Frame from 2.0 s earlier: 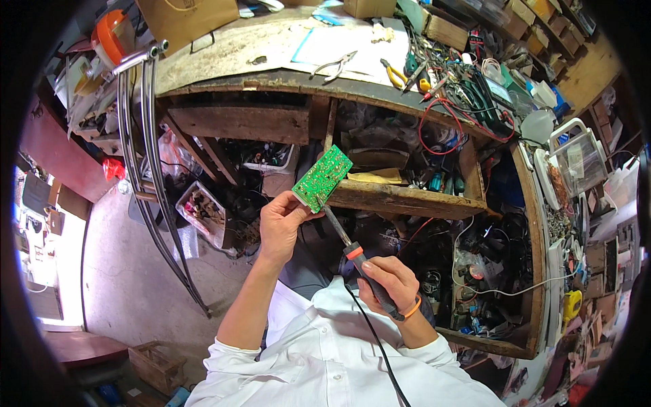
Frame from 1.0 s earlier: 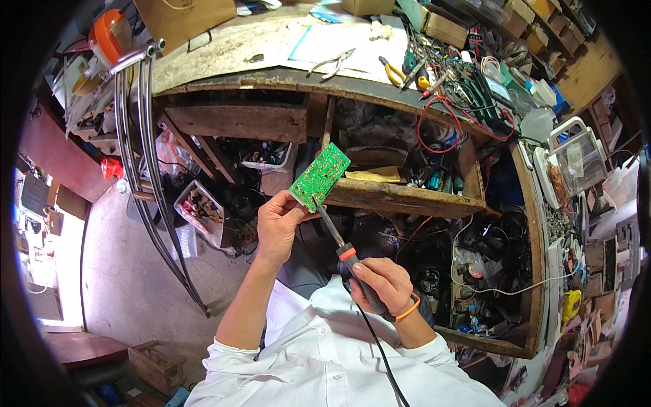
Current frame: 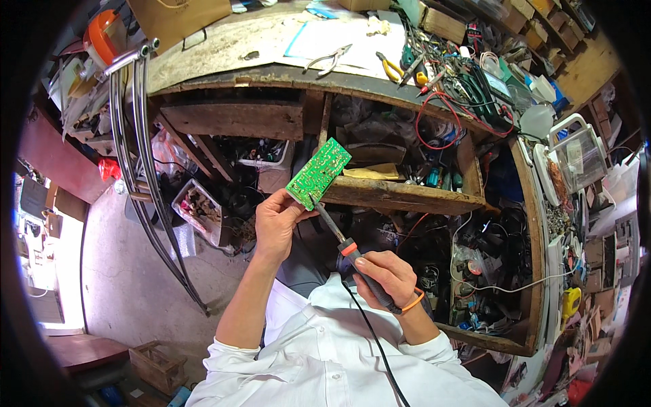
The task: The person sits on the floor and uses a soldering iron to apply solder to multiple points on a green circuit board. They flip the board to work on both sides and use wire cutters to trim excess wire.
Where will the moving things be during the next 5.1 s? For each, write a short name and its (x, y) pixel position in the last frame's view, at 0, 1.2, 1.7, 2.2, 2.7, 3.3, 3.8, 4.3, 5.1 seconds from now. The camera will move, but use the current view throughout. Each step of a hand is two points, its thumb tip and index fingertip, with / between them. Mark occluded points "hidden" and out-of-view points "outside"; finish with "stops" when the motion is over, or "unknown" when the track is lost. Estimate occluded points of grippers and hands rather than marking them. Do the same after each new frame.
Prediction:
grey and orange soldering iron: (349, 249) (346, 250) (344, 251) (343, 250) (359, 237) (372, 197) (372, 193) stops
left hand: (303, 197)/(308, 189) (297, 197)/(308, 190) (294, 195)/(305, 188) (296, 195)/(306, 190) (295, 196)/(306, 194) (295, 192)/(307, 189) (292, 192)/(305, 185) stops
right hand: (360, 272)/(361, 262) (357, 272)/(357, 261) (354, 273)/(355, 263) (354, 272)/(354, 262) (375, 256)/(376, 241) (400, 187)/(400, 193) (397, 184)/(403, 191) stops

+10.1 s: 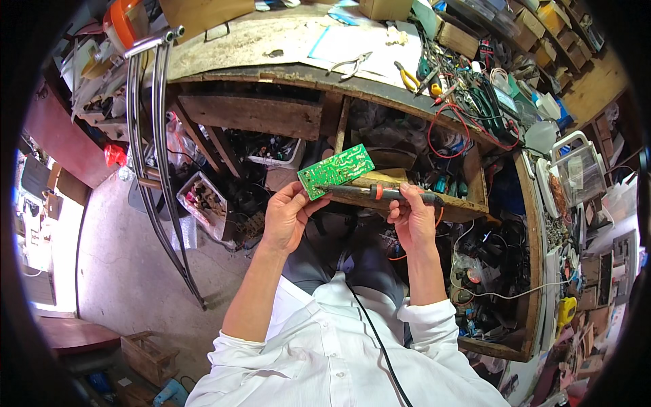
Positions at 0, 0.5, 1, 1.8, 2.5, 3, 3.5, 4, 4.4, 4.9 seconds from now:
green circuit board: (336, 170) (336, 170) (336, 171) (336, 172) (300, 205) stops
grey and orange soldering iron: (377, 192) (377, 193) (377, 192) (377, 195) (353, 214) (357, 216) (354, 219) stops
right hand: (406, 185)/(407, 192) (405, 185)/(407, 194) (406, 185)/(407, 194) (404, 188)/(406, 197) (382, 202)/(383, 212) (384, 203)/(387, 213) (381, 207)/(377, 214) (379, 209)/(377, 215) (379, 212)/(380, 221) (380, 214)/(381, 224)

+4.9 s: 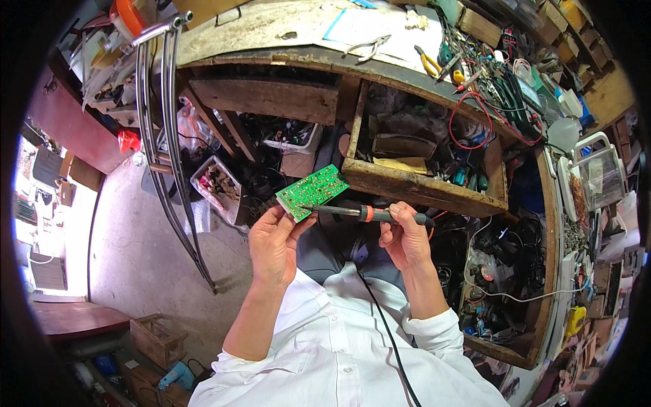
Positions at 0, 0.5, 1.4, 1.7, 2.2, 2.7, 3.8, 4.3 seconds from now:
green circuit board: (312, 191) (313, 191) (330, 180) (394, 140) (409, 153) (399, 151) stops
grey and orange soldering iron: (368, 214) (369, 214) (381, 202) (418, 182) (440, 174) (447, 171) (401, 161) (398, 161)
left hand: (290, 210)/(296, 202) (291, 211)/(296, 202) (296, 194)/(298, 186) (336, 154)/(339, 143) (379, 152)/(379, 145) (373, 169)/(374, 154) (380, 202)/(379, 168) (380, 204)/(379, 168)
right hand: (396, 205)/(396, 215) (398, 206)/(398, 217) (412, 195)/(412, 207) (450, 181)/(448, 190) (466, 180)/(462, 183) (471, 183)/(468, 187) (396, 206)/(413, 188) (391, 207)/(408, 187)

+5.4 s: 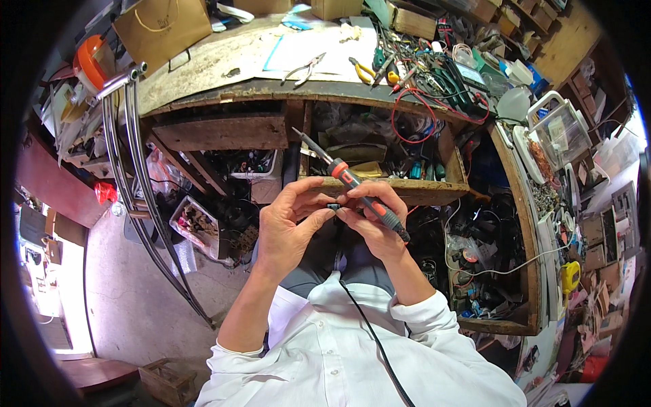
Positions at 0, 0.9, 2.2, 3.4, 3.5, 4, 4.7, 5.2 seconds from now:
green circuit board: (321, 161) (321, 161) (334, 147) (312, 194) (311, 195) (308, 197) stops
grey and orange soldering iron: (339, 169) (372, 162) (384, 168) (375, 163) (370, 163) (371, 165) (368, 168) (366, 171)
small dark electronic component: (333, 206) (302, 161) hidden hidden hidden hidden hidden hidden
left hand: (332, 213)/(322, 179) (297, 166)/(296, 159) (304, 141)/(305, 135) (272, 186)/(281, 184) (272, 187)/(281, 186) (269, 194)/(277, 181) (277, 205)/(276, 185) (281, 207)/(274, 183)
right hand: (343, 212)/(352, 193) (376, 201)/(383, 185) (387, 207)/(395, 192) (362, 212)/(374, 190) (361, 213)/(373, 191) (362, 212)/(376, 190) (359, 216)/(372, 193) (358, 217)/(369, 195)

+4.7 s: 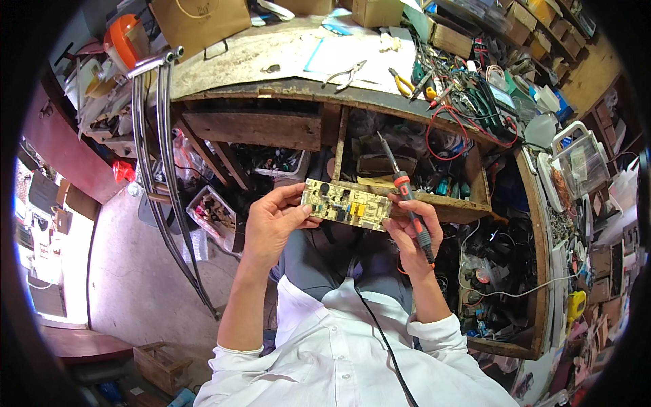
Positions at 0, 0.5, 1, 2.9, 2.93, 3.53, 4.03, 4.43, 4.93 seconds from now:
green circuit board: (346, 205) (344, 207) (341, 207) (379, 172) (379, 171) (367, 178) (350, 169) stops
grey and orange soldering iron: (401, 180) (398, 183) (397, 182) (367, 180) (365, 179) (417, 211) (405, 232) (395, 237) (387, 239)
left hand: (308, 206)/(309, 186) (312, 209)/(307, 184) (309, 207)/(303, 186) (352, 199)/(354, 195) (351, 199)/(353, 196) (343, 196)/(346, 191) (340, 189)/(338, 185) (343, 190)/(343, 189) (343, 191)/(342, 189)
right hand: (387, 225)/(403, 204) (385, 226)/(400, 206) (385, 228)/(399, 205) (367, 218)/(364, 205) (367, 217)/(363, 205) (443, 236)/(436, 216) (423, 252)/(425, 237) (409, 261)/(411, 246) (392, 266)/(402, 251)

